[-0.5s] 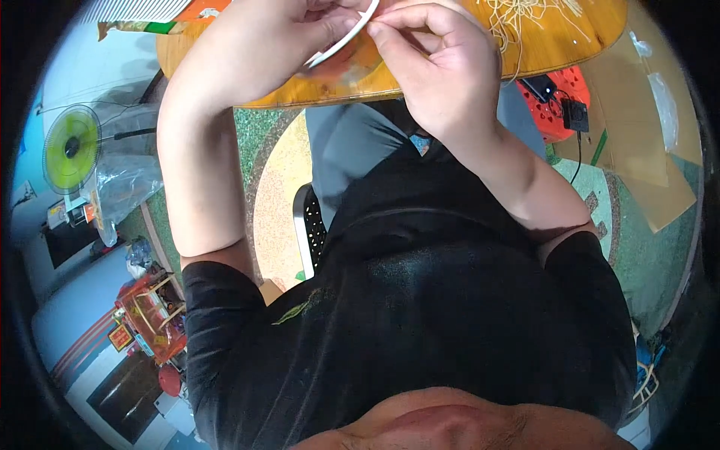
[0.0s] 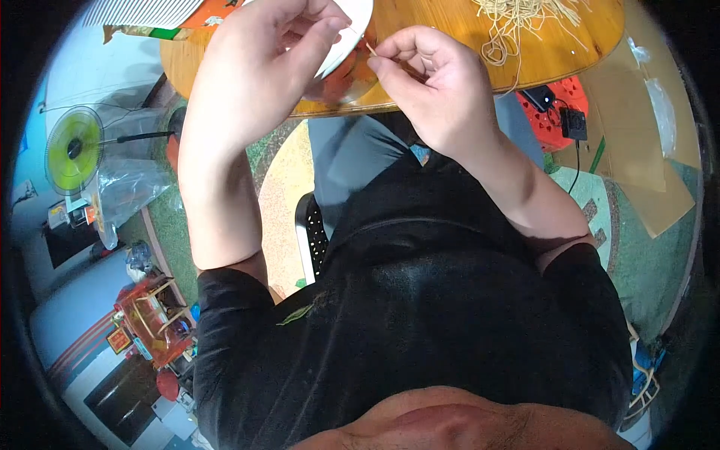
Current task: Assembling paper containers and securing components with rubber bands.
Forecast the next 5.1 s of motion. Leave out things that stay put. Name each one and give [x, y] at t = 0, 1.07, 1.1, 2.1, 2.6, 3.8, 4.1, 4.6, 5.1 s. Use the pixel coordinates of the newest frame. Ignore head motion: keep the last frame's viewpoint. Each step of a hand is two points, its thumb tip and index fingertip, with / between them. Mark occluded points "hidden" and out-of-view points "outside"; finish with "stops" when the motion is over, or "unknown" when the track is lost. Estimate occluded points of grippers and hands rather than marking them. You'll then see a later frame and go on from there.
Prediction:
white round paper container: [315, 28] [300, 49] stops
short tan cord: [371, 49] [368, 44] [365, 45] [359, 36] [361, 37] [355, 42] [360, 55] [359, 71] [365, 56]
left hand: [337, 29]/[335, 32] [357, 40]/[365, 30] [354, 40]/[361, 30] [361, 36]/[362, 32] [356, 44]/[356, 39] [309, 57]/[312, 46] [330, 92]/[341, 85] [371, 41]/[364, 35] [360, 33]/[361, 35]
right hand: [375, 66]/[377, 63] [377, 14]/[381, 6] [381, 15]/[384, 8] [383, 59]/[390, 40] [381, 49]/[387, 45] [405, 19]/[405, 20] [396, 14]/[395, 11] [380, 28]/[379, 11] [373, 74]/[369, 70]

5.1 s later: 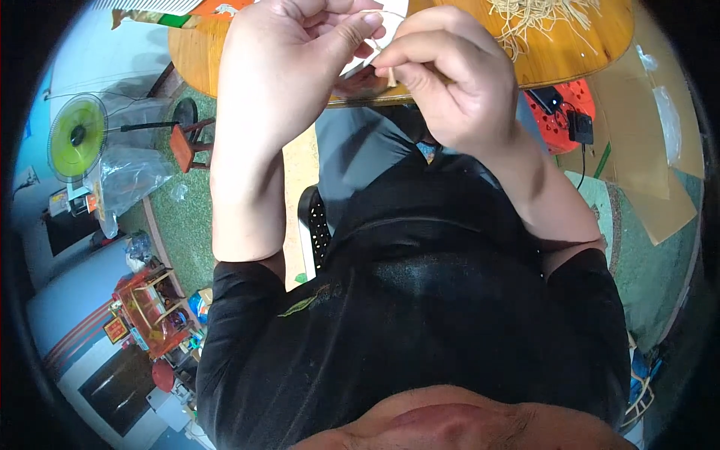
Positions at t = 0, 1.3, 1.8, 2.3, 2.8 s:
short tan cord: [382, 43] [370, 24] [369, 26] [365, 38] [373, 18]
left hand: [378, 20]/[379, 23] [369, 37]/[366, 16] [355, 39]/[360, 31] [328, 46]/[343, 26] [373, 45]/[367, 18]
right hand: [389, 61]/[386, 56] [387, 31]/[379, 36] [387, 32]/[377, 34] [379, 25]/[378, 29] [387, 23]/[382, 30]

